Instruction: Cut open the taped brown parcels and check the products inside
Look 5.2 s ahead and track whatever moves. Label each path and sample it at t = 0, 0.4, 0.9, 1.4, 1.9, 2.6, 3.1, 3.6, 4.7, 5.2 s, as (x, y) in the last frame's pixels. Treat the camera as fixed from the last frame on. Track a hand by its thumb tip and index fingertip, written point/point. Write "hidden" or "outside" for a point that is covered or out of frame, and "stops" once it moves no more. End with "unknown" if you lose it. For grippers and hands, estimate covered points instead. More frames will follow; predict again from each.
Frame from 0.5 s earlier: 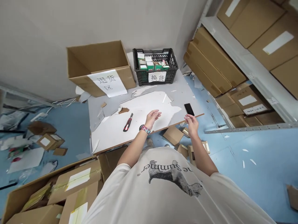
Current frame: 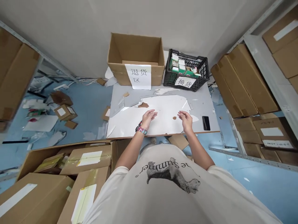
taped brown parcel with white and blue label: (31, 200) (31, 200) (31, 200) (31, 200) (31, 200) (31, 200) (32, 212) (40, 203) (91, 115) (125, 101)
left hand: (155, 111)/(154, 111) (144, 115)/(143, 114) (141, 129)/(139, 127) (107, 162)/(108, 158) outside outside outside outside (80, 134)/(67, 125) (114, 113)/(112, 109)
right hand: (180, 113)/(180, 112) (167, 109)/(166, 108) (160, 117)/(158, 116) (124, 144)/(124, 140) (89, 179)/(92, 174) (76, 188)/(79, 183) (59, 183)/(59, 181) (50, 192)/(57, 179) (121, 125)/(122, 116) (140, 112)/(141, 104)

